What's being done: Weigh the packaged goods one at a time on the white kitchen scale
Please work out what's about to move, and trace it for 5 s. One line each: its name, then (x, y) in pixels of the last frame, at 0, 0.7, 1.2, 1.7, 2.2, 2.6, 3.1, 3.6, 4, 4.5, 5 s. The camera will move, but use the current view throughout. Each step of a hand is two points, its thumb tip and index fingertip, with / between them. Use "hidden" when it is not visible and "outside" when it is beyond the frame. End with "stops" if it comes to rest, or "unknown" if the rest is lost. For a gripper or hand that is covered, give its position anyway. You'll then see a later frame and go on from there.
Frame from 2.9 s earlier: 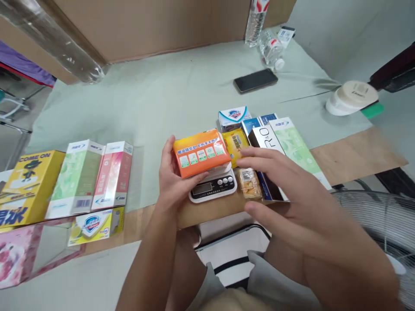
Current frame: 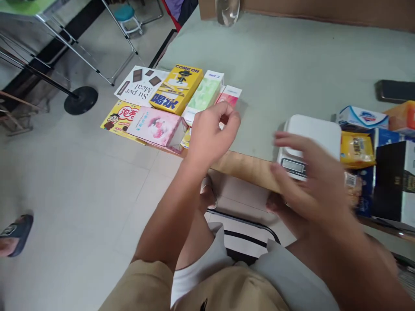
yellow Safeguard soap box: (187, 138) (223, 151) (313, 136) (312, 136) (328, 122) (341, 127) (376, 104) (381, 104) (382, 108) stops
left hand: (235, 115)/(232, 128) (204, 152)/(225, 146) (306, 127)/(302, 125) (302, 147)/(316, 116) (338, 140)/(333, 100) (352, 141)/(346, 114) (362, 120)/(367, 96) (377, 104)/(379, 103) (387, 89)/(387, 85) (290, 125)/(286, 128) (217, 129)/(228, 117)
right hand: (267, 163)/(264, 145) (211, 165)/(212, 156) (311, 151)/(319, 138) (315, 150)/(323, 132) (399, 144)/(394, 113) outside outside/(414, 131) outside/(409, 133) outside (367, 164)/(340, 140) (235, 142)/(222, 122)

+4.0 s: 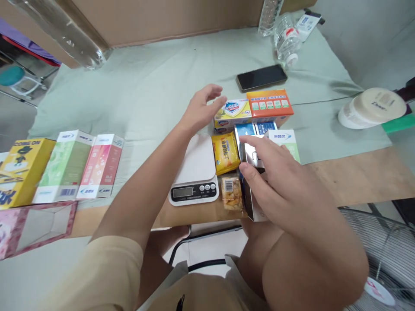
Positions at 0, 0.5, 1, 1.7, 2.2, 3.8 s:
pink toothpaste box: (101, 166) (101, 166) (91, 169) (128, 168) (185, 158) (403, 151)
left hand: (223, 99)/(225, 95) (136, 180)/(141, 180) (41, 233)/(69, 201) (84, 206)/(105, 177) (157, 203)/(165, 170) (237, 251)/(234, 201)
right hand: (246, 161)/(235, 144) (160, 228)/(145, 202) (113, 209)/(96, 190) (116, 210)/(114, 184) (171, 199)/(174, 169) (371, 208)/(368, 142)

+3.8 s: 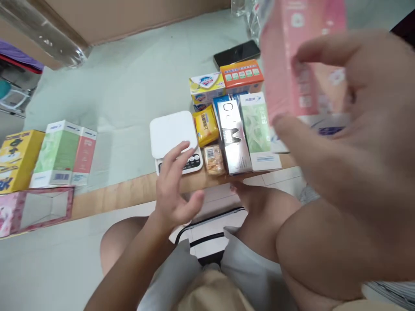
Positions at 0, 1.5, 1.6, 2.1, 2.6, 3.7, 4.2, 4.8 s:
pink toothpaste box: (308, 65) (280, 130) (279, 130) stops
green toothpaste box: (56, 154) (56, 154) (56, 154) (56, 154) (56, 154) (43, 137) (165, 132) (180, 132)
left hand: (206, 193)/(199, 151) (263, 169)/(273, 144) (267, 172)/(272, 144) (221, 167)/(218, 142) (31, 191)/(44, 172) (39, 199)/(55, 179) (154, 162)/(149, 142) (161, 156)/(158, 142)
right hand: (288, 115)/(283, 64) (279, 129)/(273, 126) (283, 128)/(275, 124) (253, 125)/(235, 115) (133, 198)/(115, 194) (53, 184)/(48, 189) (155, 161)/(167, 136) (178, 154)/(183, 145)

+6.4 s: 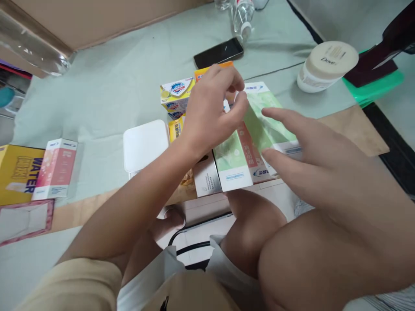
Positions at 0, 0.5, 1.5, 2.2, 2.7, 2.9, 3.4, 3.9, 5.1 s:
green toothpaste box: (271, 121) (258, 140) hidden hidden hidden hidden (260, 142) stops
pink toothpaste box: (55, 168) (55, 168) (55, 168) (57, 172) (66, 174) (62, 173) (112, 154) (132, 150) (392, 133)
left hand: (250, 96)/(242, 98) (248, 119)/(249, 113) (91, 168)/(98, 151) (71, 192)/(62, 187) (68, 195)/(57, 185) (42, 202)/(45, 183) (102, 205)/(110, 177) (109, 182)/(126, 166) (272, 191)/(287, 151)
right hand: (266, 148)/(261, 112) (263, 135)/(257, 125) (93, 189)/(68, 151) (51, 215)/(54, 205) (72, 209)/(68, 190) (65, 208)/(63, 183) (125, 187)/(128, 176) (125, 179)/(134, 160) (358, 196)/(388, 138)

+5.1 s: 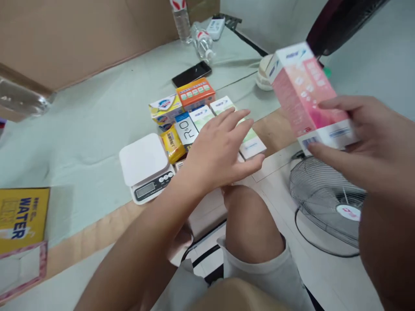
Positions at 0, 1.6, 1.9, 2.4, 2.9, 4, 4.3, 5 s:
pink toothpaste box: (311, 97) (260, 131) stops
yellow COME ON water box: (23, 216) (23, 216) (23, 216) (4, 228) (45, 202) (88, 172) (115, 159) (110, 159)
left hand: (257, 158)/(258, 126) (139, 194)/(148, 188) (69, 223)/(57, 213) (5, 243)/outside outside (33, 228)/(47, 181) (59, 206)/(72, 166) (71, 199)/(82, 166)
right hand: (309, 141)/(310, 100) (223, 201)/(200, 193) (107, 238)/(63, 252) outside outside/(4, 195) unknown

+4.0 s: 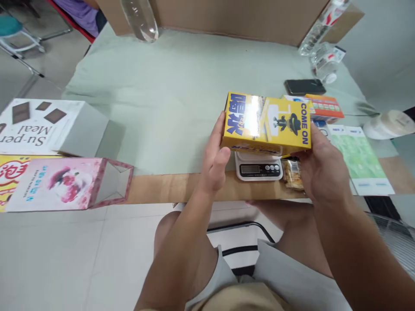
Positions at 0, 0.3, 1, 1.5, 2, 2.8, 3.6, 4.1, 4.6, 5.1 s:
yellow COME ON water box: (267, 124) (272, 123) (271, 122) (270, 115) outside outside outside outside outside hidden
left hand: (228, 149)/(229, 112) (242, 140)/(240, 109) (237, 139)/(231, 112) (243, 137)/(246, 123) outside outside outside/(413, 135) outside outside (191, 160)/(156, 197)

